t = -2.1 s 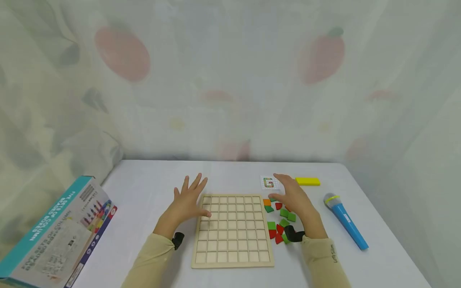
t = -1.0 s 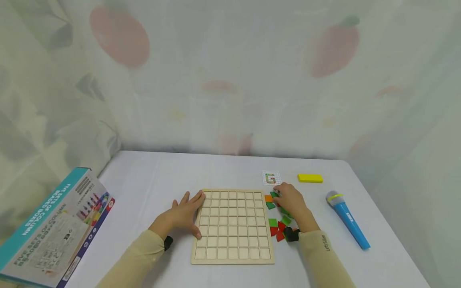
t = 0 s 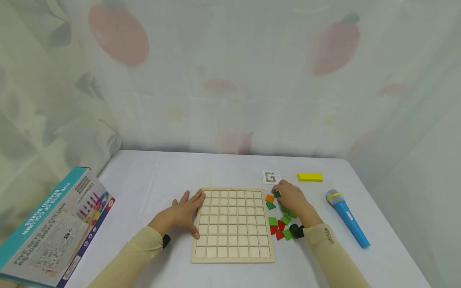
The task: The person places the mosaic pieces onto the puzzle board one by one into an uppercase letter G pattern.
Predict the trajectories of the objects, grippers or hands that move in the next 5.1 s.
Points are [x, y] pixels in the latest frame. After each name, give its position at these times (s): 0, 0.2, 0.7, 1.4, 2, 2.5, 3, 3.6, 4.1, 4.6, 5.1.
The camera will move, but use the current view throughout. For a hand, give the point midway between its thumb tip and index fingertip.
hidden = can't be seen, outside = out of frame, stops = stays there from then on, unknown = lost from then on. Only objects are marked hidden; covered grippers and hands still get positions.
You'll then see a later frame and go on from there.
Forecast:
dark green quarter-circle tile: [277, 194] [277, 194] [275, 189] [233, 189] [215, 201] stops
right hand: [271, 197] [271, 198] [269, 192] [227, 192] [209, 203] [208, 206] [218, 200] [258, 195] [276, 207] stops

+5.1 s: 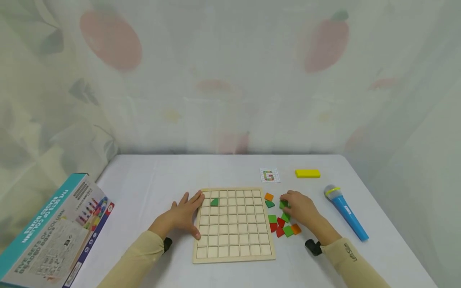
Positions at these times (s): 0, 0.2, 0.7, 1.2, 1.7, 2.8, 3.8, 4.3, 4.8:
light green square tile: [284, 205] [277, 201] [246, 198] [226, 199] [221, 201] stops
right hand: [276, 207] [270, 205] [239, 200] [219, 202] [215, 204] [220, 201] [260, 197] stops

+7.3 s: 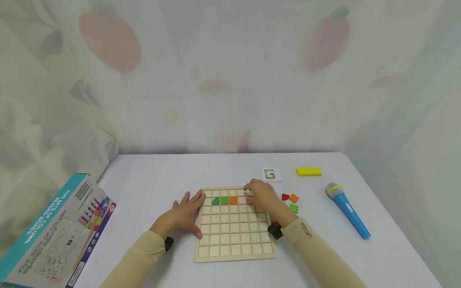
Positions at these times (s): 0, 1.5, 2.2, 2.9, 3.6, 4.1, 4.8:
dark green quarter-circle tile: hidden [270, 202] [251, 196] [241, 199] stops
right hand: [239, 196] [263, 204] [244, 198] [235, 202] [233, 202] [241, 198] [272, 197]

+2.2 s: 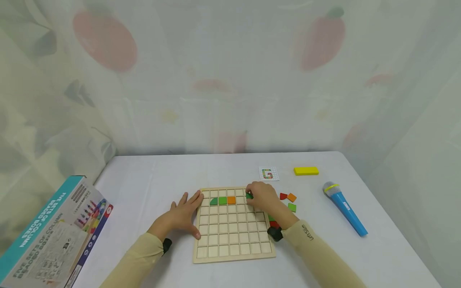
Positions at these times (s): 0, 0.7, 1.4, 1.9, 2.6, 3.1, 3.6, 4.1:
dark green quarter-circle tile: [249, 196] [239, 199] stops
light green square tile: [292, 207] [292, 207] [292, 207] [292, 207] [291, 206] [291, 206] [291, 205] [258, 201]
right hand: [242, 198] [233, 202] [231, 202] [239, 198] [270, 197] [285, 207] [284, 209] [252, 202]

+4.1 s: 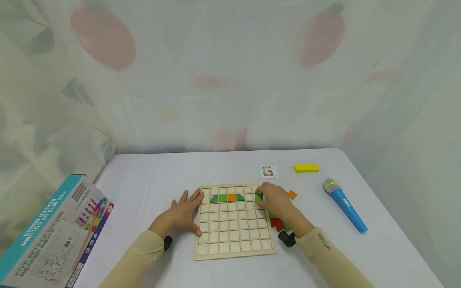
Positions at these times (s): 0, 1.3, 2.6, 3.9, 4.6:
light green square tile: [258, 198] [213, 207] stops
orange square tile: [292, 194] [292, 194] [292, 194] [292, 194] [277, 187]
right hand: [252, 200] [206, 210] [216, 204] [286, 196] [270, 189]

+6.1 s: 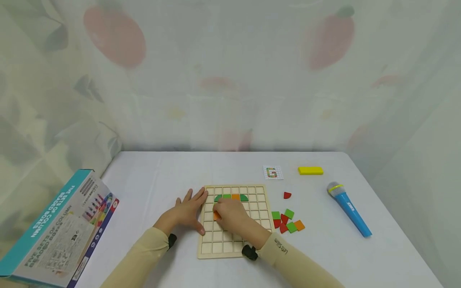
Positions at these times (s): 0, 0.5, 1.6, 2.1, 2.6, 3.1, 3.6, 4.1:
light green square tile: [290, 214] [290, 214] hidden [289, 212] [289, 212] [266, 205] [225, 215] [217, 225]
right hand: [210, 217] [210, 216] [270, 206] [282, 213] [282, 216] [259, 206] [219, 216] [211, 226]

